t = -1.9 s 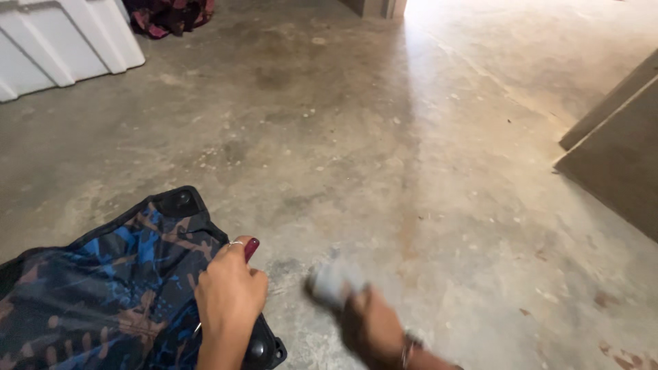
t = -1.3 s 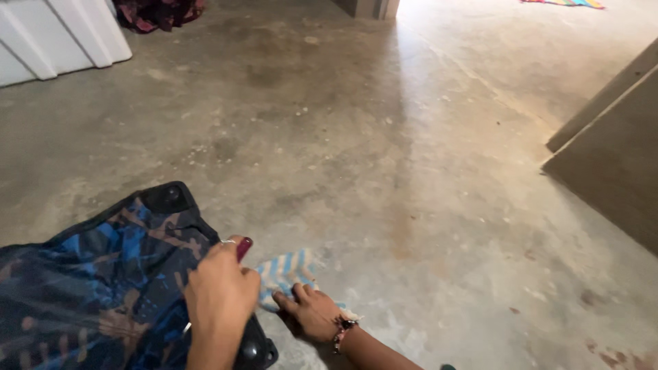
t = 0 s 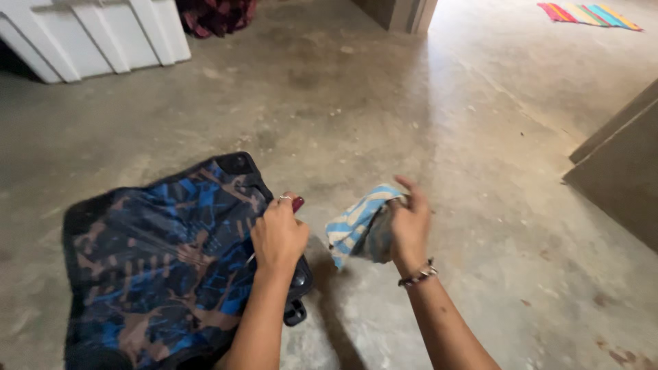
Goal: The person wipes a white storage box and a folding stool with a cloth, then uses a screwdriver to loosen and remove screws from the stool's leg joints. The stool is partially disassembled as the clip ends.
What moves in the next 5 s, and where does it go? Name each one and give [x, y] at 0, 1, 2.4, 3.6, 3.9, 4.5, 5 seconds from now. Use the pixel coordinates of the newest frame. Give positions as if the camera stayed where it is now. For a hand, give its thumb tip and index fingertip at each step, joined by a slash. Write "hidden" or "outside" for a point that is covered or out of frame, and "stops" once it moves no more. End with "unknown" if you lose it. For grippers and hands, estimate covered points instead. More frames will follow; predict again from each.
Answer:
folding stool with blue patterned seat: [175, 262] [181, 266] [215, 240] [201, 253] [198, 245] [203, 250] [197, 252]
blue and white striped cloth: [362, 224] [349, 150] [111, 267] [264, 136] [230, 216] [304, 188] [373, 264]
screwdriver with maroon handle: [295, 206] [44, 302] [95, 309] [93, 366] [89, 369] [83, 364] [154, 255]
left hand: [293, 217]/[291, 201] [62, 293]/[42, 297] [104, 303]/[101, 311] [106, 287]/[95, 295] [105, 284]/[94, 291] [105, 282]/[91, 285] [167, 266]/[167, 251]
right hand: [399, 200]/[403, 174] [343, 127]/[337, 118] [173, 280]/[122, 286] [263, 170]/[268, 162] [196, 272]/[196, 248] [298, 200]/[302, 188] [376, 237]/[376, 238]

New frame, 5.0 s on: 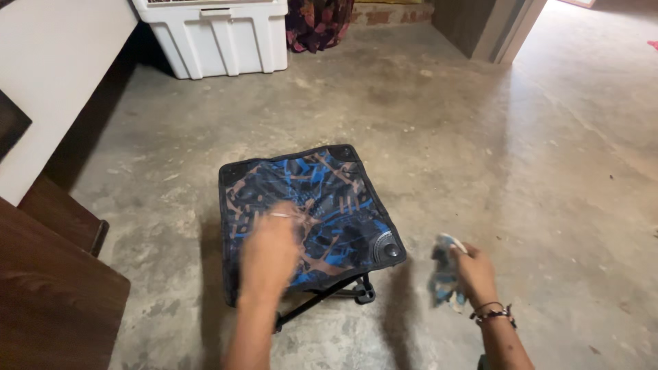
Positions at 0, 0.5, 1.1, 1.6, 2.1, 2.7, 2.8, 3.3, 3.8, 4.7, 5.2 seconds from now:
folding stool with blue patterned seat: [311, 221] [309, 223] [325, 226] [350, 228] [338, 224] [340, 222] [340, 221] [340, 223] [339, 224] [337, 222] [336, 217]
blue and white striped cloth: [446, 272] [412, 291] [364, 314] [342, 320] [350, 312] [352, 305] [353, 304] [367, 300] [376, 299] [376, 299] [373, 293]
screwdriver with maroon handle: [280, 216] [343, 255] [340, 188] [339, 213] [324, 261] [334, 257] [331, 257] [326, 266] [323, 272] [322, 269] [322, 264]
left hand: [288, 227]/[288, 216] [350, 265]/[354, 238] [332, 189]/[337, 176] [341, 201]/[337, 199] [349, 257]/[340, 268] [355, 249]/[347, 255] [354, 249]/[344, 261] [354, 258]/[347, 267] [351, 269]/[342, 275] [349, 264]/[341, 273] [348, 256]/[339, 243]
right hand: [453, 247]/[451, 248] [419, 257]/[422, 264] [353, 296]/[355, 262] [341, 280]/[351, 266] [348, 269]/[356, 255] [353, 273]/[363, 254] [358, 265]/[359, 254] [357, 253]/[348, 249] [349, 264]/[347, 259] [351, 253]/[339, 250] [353, 255]/[332, 245]

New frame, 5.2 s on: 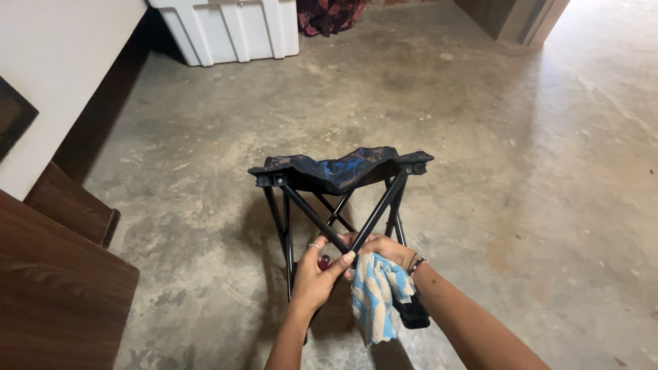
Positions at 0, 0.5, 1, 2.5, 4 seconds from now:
right hand: [358, 253]/[337, 242] [353, 248]/[337, 243] [350, 246]/[334, 242] [348, 250]/[332, 244] [347, 244]/[334, 249]

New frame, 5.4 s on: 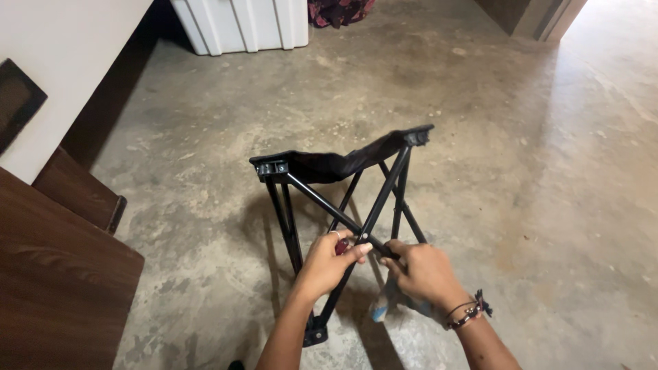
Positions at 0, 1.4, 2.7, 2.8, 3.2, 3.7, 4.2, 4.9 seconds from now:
folding stool with blue patterned seat: [347, 206] [371, 220] [395, 234] [395, 234] [392, 227] [400, 241] [401, 238] [401, 235]
blue and white striped cloth: [393, 298] [467, 284] [380, 330] stops
screwdriver with maroon handle: [342, 247] [329, 254] [329, 264] [327, 265] [316, 274] [316, 262] [315, 264] [322, 262]
left hand: [365, 248]/[362, 245] [348, 256]/[329, 255] [356, 276]/[347, 249] [355, 275]/[345, 249] [324, 245]/[336, 250] [327, 253]/[339, 240] [325, 253]/[344, 249] [333, 252]/[351, 242]
right hand: [386, 262]/[391, 256] [410, 275]/[410, 265] [347, 247]/[344, 257] [353, 243]/[345, 257] [354, 253]/[344, 250] [352, 261]/[344, 256] [355, 262]/[348, 257] [358, 257]/[351, 257]

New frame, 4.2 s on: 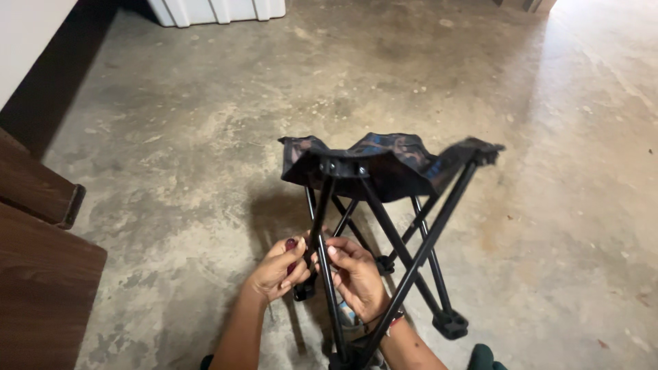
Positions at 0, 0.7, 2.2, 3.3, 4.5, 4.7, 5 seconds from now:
screwdriver with maroon handle: [291, 252] [298, 250] [297, 251] [305, 251] [300, 249] stops
left hand: [301, 240]/[321, 234] [310, 239]/[328, 227] [308, 241]/[326, 229] [318, 242]/[329, 247] [313, 244]/[329, 234] [314, 242]/[331, 234] [309, 239]/[328, 228]
right hand: [332, 248]/[325, 243] [336, 243]/[329, 243] [331, 239]/[325, 240] [350, 237]/[334, 246] [339, 247]/[332, 245] stops

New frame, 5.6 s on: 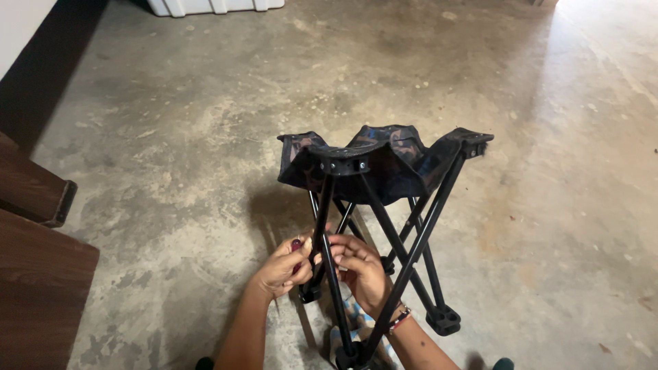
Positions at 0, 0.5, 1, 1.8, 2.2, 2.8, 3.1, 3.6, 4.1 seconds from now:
folding stool with blue patterned seat: [378, 218] [377, 218] [383, 221] [383, 222] [383, 221] [390, 226] [376, 218] [350, 205] [334, 186]
screwdriver with maroon handle: [296, 250] [296, 251] [299, 251] [299, 251] [300, 250] [303, 252] [295, 258] [292, 241] [294, 220]
left hand: [308, 242]/[326, 228] [308, 243]/[327, 231] [311, 243]/[329, 238] [312, 246]/[330, 238] [312, 246]/[328, 240] [316, 245]/[333, 235] [305, 232]/[323, 235] [310, 230]/[318, 219] [313, 205]/[314, 221]
right hand: [340, 256]/[332, 248] [340, 253]/[328, 244] [340, 247]/[331, 244] [336, 245]/[330, 245] [340, 247]/[335, 246] [339, 246]/[329, 236] [327, 269]/[323, 242] [335, 253]/[331, 237] [367, 250]/[362, 232]

